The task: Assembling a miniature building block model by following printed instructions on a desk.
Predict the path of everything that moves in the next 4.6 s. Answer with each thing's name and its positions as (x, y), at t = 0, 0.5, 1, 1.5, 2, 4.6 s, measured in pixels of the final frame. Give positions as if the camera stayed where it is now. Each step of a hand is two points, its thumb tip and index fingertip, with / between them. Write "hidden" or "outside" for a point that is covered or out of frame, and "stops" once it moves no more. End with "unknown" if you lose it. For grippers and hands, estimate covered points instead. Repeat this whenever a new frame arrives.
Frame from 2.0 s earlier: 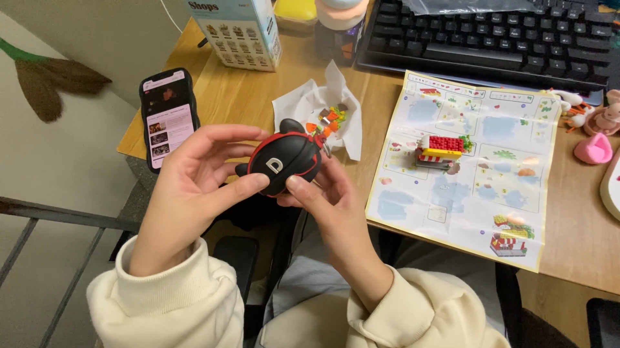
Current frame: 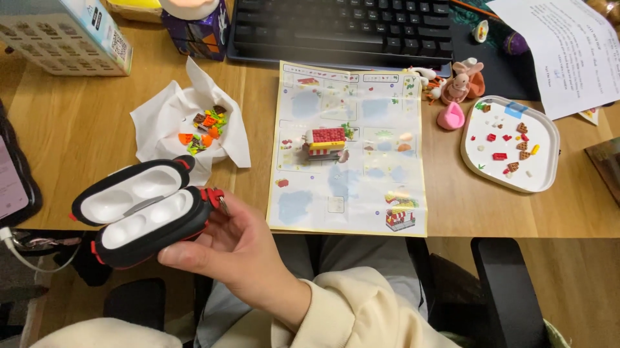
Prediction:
black and red earbud case: (143, 215) (145, 214) (125, 233) (135, 250) (130, 185) (99, 92)
right hand: (170, 259)/(178, 206) (176, 256)/(183, 202) (162, 277)/(164, 224) (162, 277)/(157, 236) (143, 207)/(150, 162) (442, 108)/(415, 130)

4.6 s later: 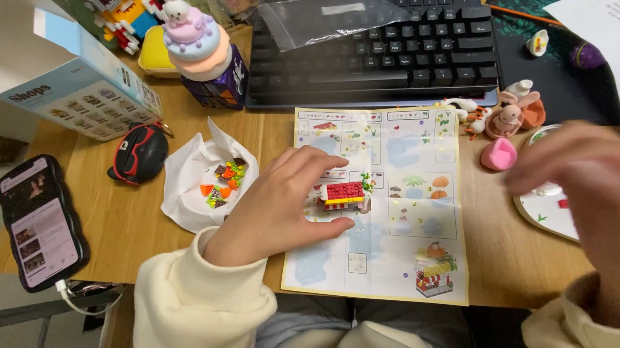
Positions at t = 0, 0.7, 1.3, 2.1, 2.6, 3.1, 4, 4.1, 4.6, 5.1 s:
printed instruction sheet: (376, 203) (376, 203) (376, 203) (376, 203) (376, 203) (376, 203) (376, 203) (376, 203) (374, 199) (382, 185)
miniature block shop with red roof: (344, 196) (343, 183) (344, 184) (344, 186) (344, 189) (339, 189) (336, 187) (337, 188) (338, 189) (348, 183)
left hand: (348, 225)/(346, 167) (349, 202)/(348, 177) (349, 201)/(348, 179) (347, 204)/(346, 179) (349, 206)/(348, 181) (343, 206)/(343, 179) (342, 202)/(340, 180) (342, 202)/(340, 179) (332, 192)/(328, 153) (305, 166)/(310, 131)
right hand: (502, 166)/(466, 187) (384, 183)/(377, 172) (378, 189)/(370, 176) (544, 253)/(511, 243) unknown

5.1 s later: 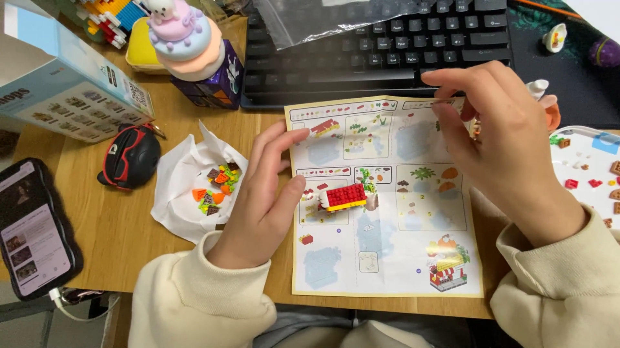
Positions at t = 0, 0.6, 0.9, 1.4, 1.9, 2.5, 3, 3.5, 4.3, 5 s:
printed instruction sheet: (383, 197) (389, 193) (386, 192) (377, 172) (363, 173) (393, 182) stops
miniature block shop with red roof: (345, 197) (345, 197) (347, 196) (342, 179) (353, 185) stops
white tissue holding loose bricks: (202, 186) (202, 186) (202, 186) (202, 186) (202, 186) (202, 186) (202, 186) (202, 186) (224, 197) (195, 201)
left hand: (300, 176)/(307, 137) (302, 178)/(307, 129) (299, 174)/(306, 128) (298, 150)/(299, 107) (295, 145)/(287, 98) (349, 244)/(349, 199) (448, 264)/(462, 253) (300, 245)/(298, 233) (252, 236)/(208, 211) (226, 246)/(197, 246)
right hand: (449, 101)/(428, 81) (433, 121)/(428, 81) (350, 215)/(341, 178) (346, 198)/(342, 147) (376, 243)/(381, 200) (561, 226)/(558, 215) outside outside (410, 241)/(400, 226) (496, 260)/(488, 249)

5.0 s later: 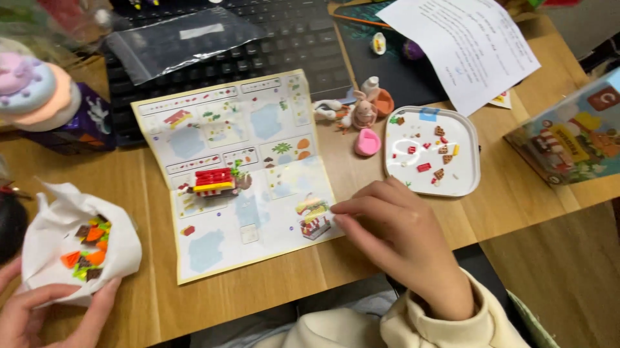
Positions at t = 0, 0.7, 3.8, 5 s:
white tissue holding loose bricks: (81, 246) (223, 256) (227, 238) (227, 256)
left hand: (114, 283)/(72, 289) (235, 301)/(215, 298) (228, 292)/(194, 291) (232, 307)/(207, 298)
right hand: (339, 218)/(334, 212) (403, 143)/(396, 134) (397, 122)/(396, 120) (380, 143)/(375, 135)

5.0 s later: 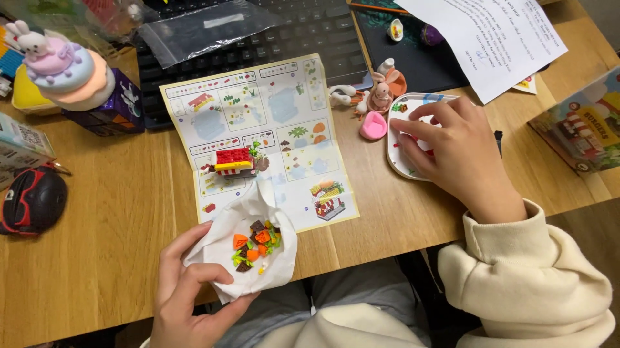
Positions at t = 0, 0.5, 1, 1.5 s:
right hand: (399, 134)/(394, 126) (402, 143)/(395, 142) (397, 147)/(393, 145) (403, 141)/(402, 139)

